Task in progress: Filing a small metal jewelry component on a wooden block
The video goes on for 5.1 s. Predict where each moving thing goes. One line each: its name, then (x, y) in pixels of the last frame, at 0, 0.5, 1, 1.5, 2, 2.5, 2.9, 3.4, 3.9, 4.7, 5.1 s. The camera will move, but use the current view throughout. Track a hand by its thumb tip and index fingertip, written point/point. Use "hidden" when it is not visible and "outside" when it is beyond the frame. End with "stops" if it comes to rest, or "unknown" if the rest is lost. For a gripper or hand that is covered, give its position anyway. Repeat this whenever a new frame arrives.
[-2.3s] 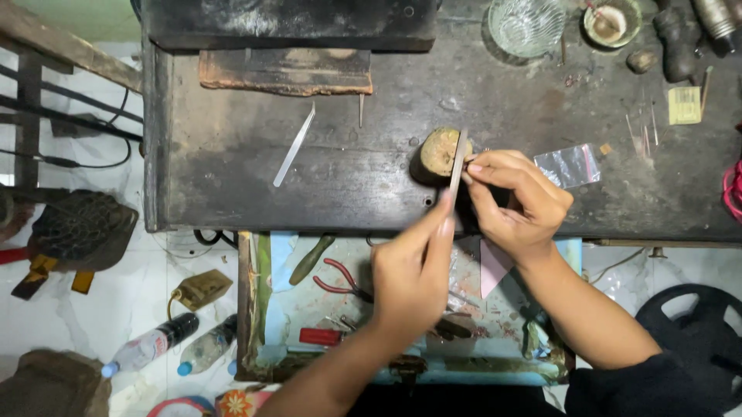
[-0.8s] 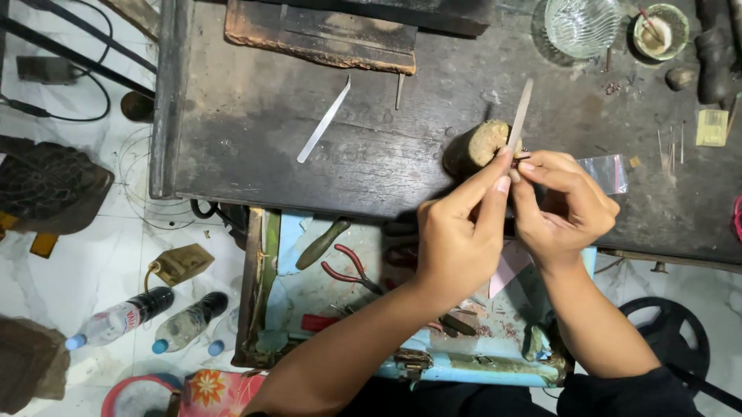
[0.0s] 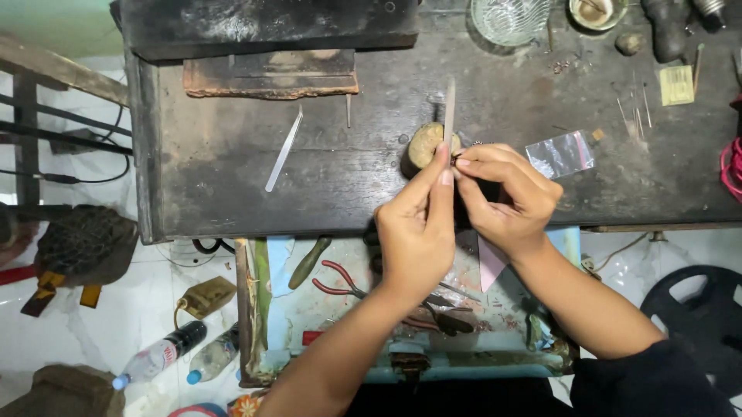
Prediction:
flat metal hand file: (448, 137) (437, 164) (442, 175) (445, 184) (447, 170) (447, 146) (448, 164) (448, 144) (446, 136) (450, 149) (444, 178)
left hand: (445, 178)/(446, 149) (429, 212)/(434, 178) (442, 215)/(444, 184) (439, 206)/(441, 176) (440, 214)/(442, 184) (443, 188)/(442, 157) (440, 212)/(442, 184) (442, 188)/(444, 161) (442, 179)/(445, 151) (442, 189)/(446, 161) (436, 218)/(440, 189)

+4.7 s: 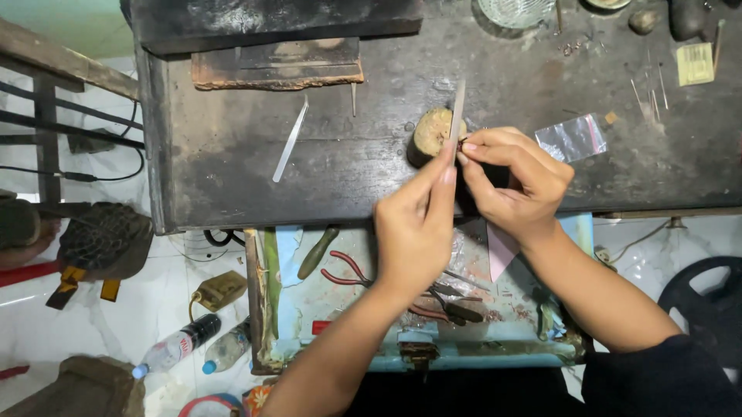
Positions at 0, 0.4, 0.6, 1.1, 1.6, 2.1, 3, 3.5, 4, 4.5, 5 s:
flat metal hand file: (454, 133) (449, 164) (447, 124) (436, 144) (449, 156) (447, 133) (448, 161) (450, 153) (451, 149) (450, 154) (451, 156)
left hand: (446, 175)/(450, 145) (442, 204)/(445, 175) (441, 168)/(441, 139) (434, 196)/(431, 167) (447, 205)/(444, 175) (446, 176)/(443, 147) (441, 207)/(444, 175) (444, 194)/(443, 161) (446, 200)/(446, 169) stops

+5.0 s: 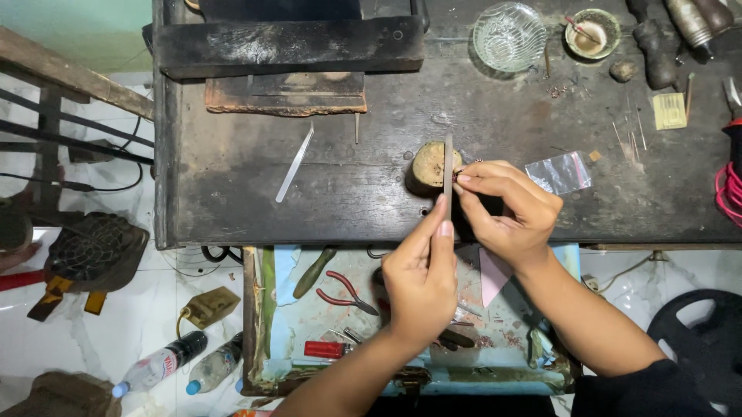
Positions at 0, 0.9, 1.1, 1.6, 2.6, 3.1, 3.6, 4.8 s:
flat metal hand file: (448, 184) (448, 180) (458, 192) (460, 194) (434, 206) (441, 202) (445, 158) (445, 153)
small metal jewelry component: (456, 176) (466, 231) (474, 248) (476, 256) (456, 180) stops
left hand: (444, 227)/(444, 197) (458, 242)/(456, 222) (464, 257)/(463, 242) (466, 264)/(462, 250) (428, 252)/(427, 216) (433, 250)/(438, 218) (438, 201)/(441, 171) (446, 196)/(442, 166)
right hand: (458, 179)/(460, 185) (474, 240)/(478, 232) (480, 255)/(483, 249) (484, 262)/(484, 255) (462, 183)/(464, 184) stops

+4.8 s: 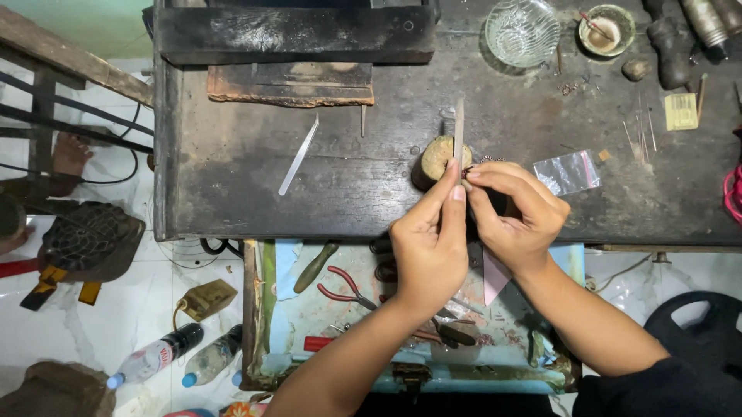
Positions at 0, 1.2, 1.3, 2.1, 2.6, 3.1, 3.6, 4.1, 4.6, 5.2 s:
flat metal hand file: (458, 148) (458, 177) (461, 163) (466, 150) (460, 149) (464, 195) (473, 197) (477, 202) (481, 209) (478, 198)
small metal jewelry component: (466, 174) (466, 175) (466, 175) (466, 173) (466, 178) (483, 255) (487, 259) (492, 259) stops
left hand: (457, 192)/(454, 161) (447, 221)/(452, 191) (453, 205)/(457, 173) (453, 189)/(462, 161) (454, 197)/(456, 162) (474, 259)/(476, 247) (480, 263)/(481, 249) (483, 268)/(485, 255) (479, 265)/(488, 255) (483, 258)/(482, 247)
right hand: (468, 176)/(471, 181) (471, 175)/(472, 181) (471, 175)/(472, 180) (471, 175)/(474, 180) (474, 182)/(475, 183) (490, 261)/(495, 255) (497, 263)/(498, 254) (501, 263)/(496, 253) (496, 258)/(489, 247) (498, 266)/(504, 250)

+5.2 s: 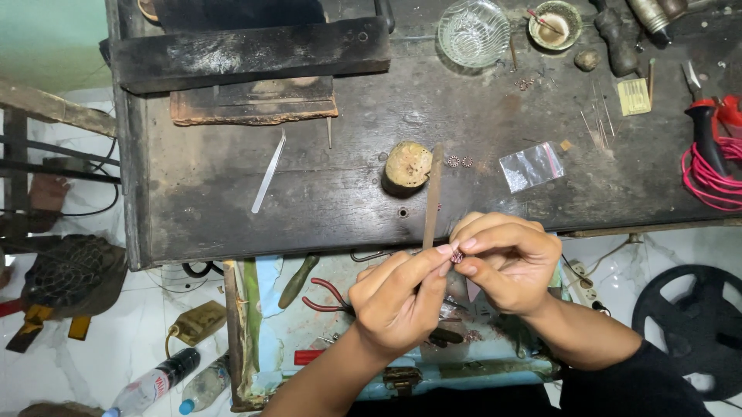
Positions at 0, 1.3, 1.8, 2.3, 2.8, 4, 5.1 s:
flat metal hand file: (432, 202) (405, 177) (256, 150) (311, 162) (332, 169) (369, 188) (388, 188)
small metal jewelry component: (457, 255) (440, 216) (430, 196) (430, 206) (430, 206) (424, 212) (424, 218)
left hand: (442, 260)/(440, 248) (421, 240)/(420, 217) (281, 217)/(258, 176) (324, 215)/(308, 184) (340, 227)/(327, 193) (371, 244)/(360, 208) (398, 249)/(393, 223)
right hand: (461, 265)/(465, 249) (450, 218)/(450, 214) (432, 197)/(434, 194) (422, 274)/(419, 263) (417, 267)/(411, 262) (424, 223)/(444, 202) (425, 224)/(429, 214)

